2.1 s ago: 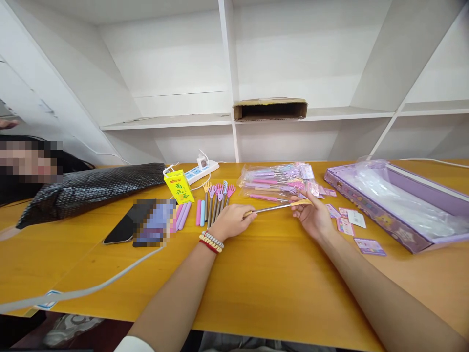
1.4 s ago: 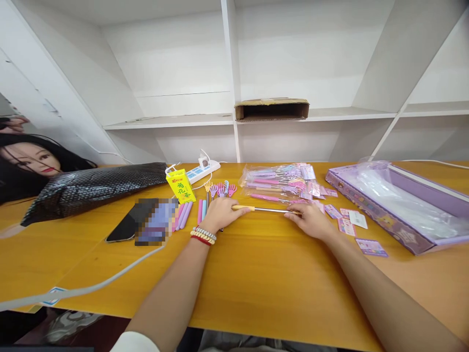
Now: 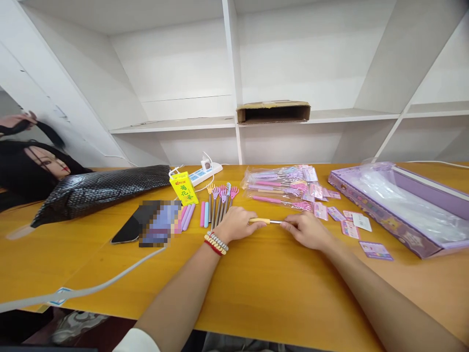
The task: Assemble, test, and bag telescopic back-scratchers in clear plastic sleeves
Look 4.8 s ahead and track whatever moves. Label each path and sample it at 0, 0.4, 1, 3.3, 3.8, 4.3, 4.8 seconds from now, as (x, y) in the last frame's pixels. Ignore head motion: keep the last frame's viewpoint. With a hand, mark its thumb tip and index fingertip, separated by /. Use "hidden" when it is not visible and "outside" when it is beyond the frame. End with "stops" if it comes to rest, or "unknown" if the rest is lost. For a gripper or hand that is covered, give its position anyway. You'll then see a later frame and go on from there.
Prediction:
telescopic back-scratcher with yellow claw and handle: (274, 222) (276, 224) (275, 225) (351, 196) (313, 191) (311, 199) (311, 199)
left hand: (265, 223)/(252, 225) (269, 224)/(255, 224) (267, 224)/(263, 225) (248, 206)/(246, 207) (229, 195)/(224, 193) (224, 192)/(219, 190) (219, 190)/(211, 182)

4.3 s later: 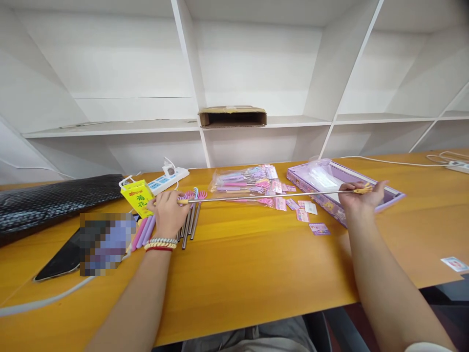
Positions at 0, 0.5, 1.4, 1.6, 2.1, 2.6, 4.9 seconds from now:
telescopic back-scratcher with yellow claw and handle: (270, 196) (270, 196) (263, 194) (257, 192) (255, 195) (243, 208) (267, 196)
left hand: (188, 199)/(184, 198) (183, 197)/(173, 191) (175, 204)/(175, 199) (172, 204)/(170, 198) (172, 207)/(172, 203) (219, 214)/(218, 212) (181, 199)/(175, 202)
right hand: (394, 182)/(368, 184) (380, 189)/(373, 184) (368, 174)/(364, 179) (361, 179)/(356, 175) (349, 181)/(351, 180) (269, 196)/(270, 203) (366, 181)/(353, 179)

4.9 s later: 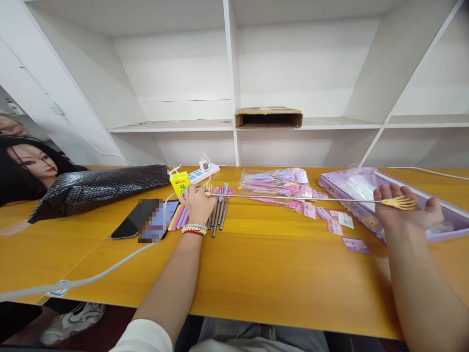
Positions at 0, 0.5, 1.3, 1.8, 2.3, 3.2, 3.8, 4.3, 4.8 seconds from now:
telescopic back-scratcher with yellow claw and handle: (296, 198) (304, 201) (265, 203) (262, 207) (268, 198) (301, 199) (261, 215) (265, 221) (275, 220)
left hand: (214, 191)/(208, 193) (212, 196)/(213, 198) (248, 205)/(246, 207) (244, 207)/(247, 207) (232, 193)/(226, 204) (209, 188)/(204, 198) (247, 212)/(244, 211) (241, 213)/(239, 216) (261, 222)/(256, 218)
right hand: (428, 198)/(408, 193) (431, 201)/(423, 194) (311, 194)/(304, 203) (300, 206)/(299, 198) (333, 194)/(342, 186) (410, 199)/(428, 190) (282, 221)/(279, 220) (277, 224)/(278, 232) (287, 222)/(285, 223)

